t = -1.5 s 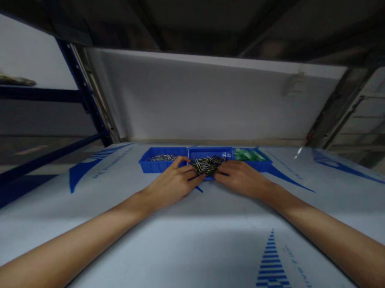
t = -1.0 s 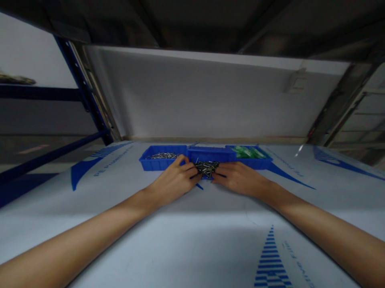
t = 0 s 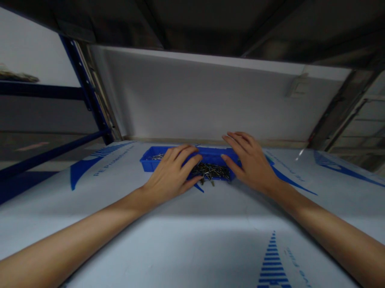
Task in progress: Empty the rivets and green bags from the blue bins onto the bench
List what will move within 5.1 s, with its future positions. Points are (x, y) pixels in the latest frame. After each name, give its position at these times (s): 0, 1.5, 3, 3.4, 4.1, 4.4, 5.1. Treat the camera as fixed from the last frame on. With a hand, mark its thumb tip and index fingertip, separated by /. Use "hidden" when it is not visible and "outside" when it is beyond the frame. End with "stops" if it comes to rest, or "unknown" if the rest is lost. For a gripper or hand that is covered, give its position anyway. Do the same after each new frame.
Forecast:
blue plastic bin: (213, 159) (216, 158) (224, 152) (221, 132) (208, 141) (206, 149) (210, 166)
pile of dark rivets: (211, 172) (221, 180) (226, 178) (213, 183) stops
left hand: (201, 176)/(202, 158) (203, 210)/(224, 190) (226, 198)/(232, 190) (208, 177)/(205, 178) (190, 158)/(192, 161) (188, 165)/(193, 165) (189, 171)/(199, 167)
right hand: (224, 157)/(221, 141) (229, 165)/(216, 154) (235, 165)/(226, 149) (235, 136)/(230, 126) (211, 135)/(212, 132) (214, 143)/(210, 141) (220, 159)/(213, 157)

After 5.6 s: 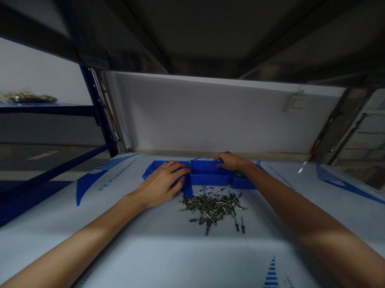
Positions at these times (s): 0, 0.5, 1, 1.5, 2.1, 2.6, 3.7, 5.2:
blue plastic bin: (210, 173) (209, 176) (200, 179) stops
blue plastic bin: (159, 170) (159, 170) (166, 175) (165, 176) (146, 190) hidden (160, 189) (180, 188)
pile of silver rivets: (160, 173) (163, 173) (166, 173) (165, 174) (147, 188) hidden (176, 196) (189, 222)
left hand: (184, 180)/(193, 174) (184, 183)/(192, 177) (155, 187)/(156, 158) (156, 182)/(153, 152) (135, 209)/(143, 164) unknown
right hand: (217, 167)/(212, 162) (217, 169)/(212, 167) (201, 168)/(195, 158) (168, 223)/(166, 203) (189, 222)/(179, 208) (197, 206)/(195, 196) (181, 225)/(177, 205) (184, 244)/(179, 196)

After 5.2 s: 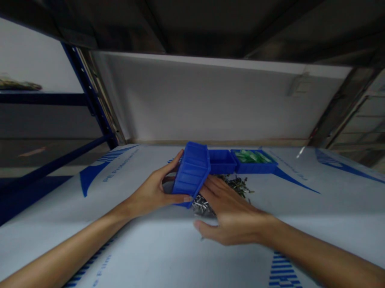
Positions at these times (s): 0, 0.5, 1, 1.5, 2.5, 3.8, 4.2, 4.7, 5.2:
blue plastic bin: (191, 173) (191, 173) (191, 171) (187, 167) (167, 145) (174, 160) stops
blue plastic bin: (254, 162) (254, 162) (254, 162) (254, 162) (254, 162) (254, 162) (255, 160) (275, 166) (287, 172)
pile of silver rivets: (202, 205) (203, 203) (193, 205) (194, 198) (197, 193) stops
pile of small green bags: (253, 157) (253, 157) (253, 157) (253, 157) (253, 157) (253, 157) (257, 154) (277, 160) (287, 164)
left hand: (192, 200)/(185, 150) (192, 199)/(183, 148) (191, 198)/(182, 149) (183, 194)/(178, 145) (174, 146)/(169, 138) (183, 169)/(188, 162) (215, 175)/(221, 170) (256, 204)/(256, 188) (272, 195)/(262, 189)
right hand: (197, 225)/(188, 182) (192, 227)/(191, 178) (179, 216)/(187, 174) (184, 209)/(188, 174) (185, 162)/(181, 145) (235, 166)/(226, 152) (254, 170)/(250, 144) (274, 177)/(265, 151) (285, 183)/(260, 154)

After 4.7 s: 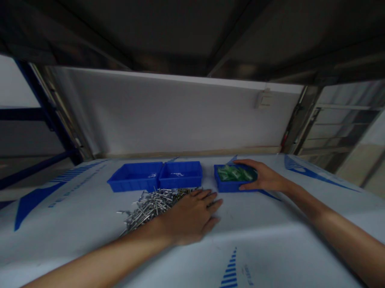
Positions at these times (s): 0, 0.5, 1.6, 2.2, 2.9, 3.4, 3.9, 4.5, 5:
blue plastic bin: (236, 178) (235, 188) (184, 201) (209, 204) (240, 163) (224, 171) (217, 172) stops
pile of small green bags: (236, 174) (234, 180) (189, 216) (213, 208) (213, 208) (213, 208) (213, 208) (189, 212) (192, 210)
left hand: (219, 220)/(222, 202) (230, 211)/(223, 204) (176, 219)/(174, 226) (177, 212)/(162, 226) (217, 205)/(223, 188) (200, 182)/(199, 171) (189, 210)/(200, 193) (170, 220)/(184, 198) (167, 210)/(180, 192)
right hand: (240, 188)/(233, 162) (242, 196)/(221, 167) (152, 206)/(153, 195) (190, 210)/(184, 176) (241, 162)/(242, 142) (231, 183)/(226, 159) (211, 192)/(203, 176) (193, 219)/(183, 197) (183, 206)/(178, 201)

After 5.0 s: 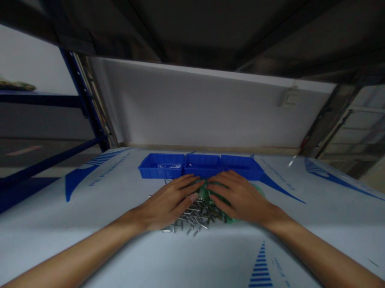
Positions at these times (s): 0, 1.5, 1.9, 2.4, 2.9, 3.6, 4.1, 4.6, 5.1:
pile of small green bags: (221, 200) (228, 197) (250, 204) stops
small green bag: hidden (231, 190) (244, 164) (234, 164) (234, 164) hidden hidden hidden hidden
small green bag: hidden hidden hidden hidden hidden (238, 156) (234, 166) hidden hidden
left hand: (196, 198)/(206, 183) (205, 200)/(212, 194) (225, 181)/(226, 183) (224, 198)/(222, 186) (222, 194)/(218, 185) (229, 170)/(224, 171) (230, 193)/(233, 186) (229, 188)/(234, 185) (223, 182)/(233, 178)
right hand: (211, 196)/(205, 191) (225, 200)/(217, 180) (243, 159)/(239, 158) (242, 152)/(237, 147) (236, 161)/(231, 162) (240, 156)/(241, 147) (241, 163)/(239, 161) (238, 164)/(235, 165) (237, 165)/(234, 166)

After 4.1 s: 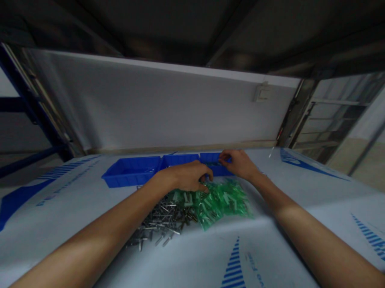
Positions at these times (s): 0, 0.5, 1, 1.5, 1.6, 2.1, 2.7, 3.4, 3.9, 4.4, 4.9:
small green bag: hidden (207, 184) (205, 183) (205, 166) (208, 162) (221, 162) hidden hidden hidden hidden hidden
small green bag: hidden hidden hidden hidden hidden hidden (238, 231) (238, 223) (231, 183) (217, 161) (220, 163)
left hand: (207, 192)/(212, 185) (207, 187)/(212, 184) (201, 182)/(211, 176) (203, 159)/(207, 159) (202, 153)/(204, 153) (228, 205)/(226, 189) (224, 201)/(227, 183) (232, 227)/(238, 206) (235, 190)/(229, 174) (226, 167)/(210, 156) (226, 202)/(216, 187)
right hand: (220, 160)/(218, 158) (216, 161)/(214, 162) (215, 162)/(212, 164) (211, 166)/(207, 161) (211, 167)/(208, 159) (227, 155)/(229, 156) (222, 161)/(219, 162) (221, 160)/(218, 163) (221, 155)/(219, 158) (222, 156)/(218, 150) (225, 157)/(224, 155)

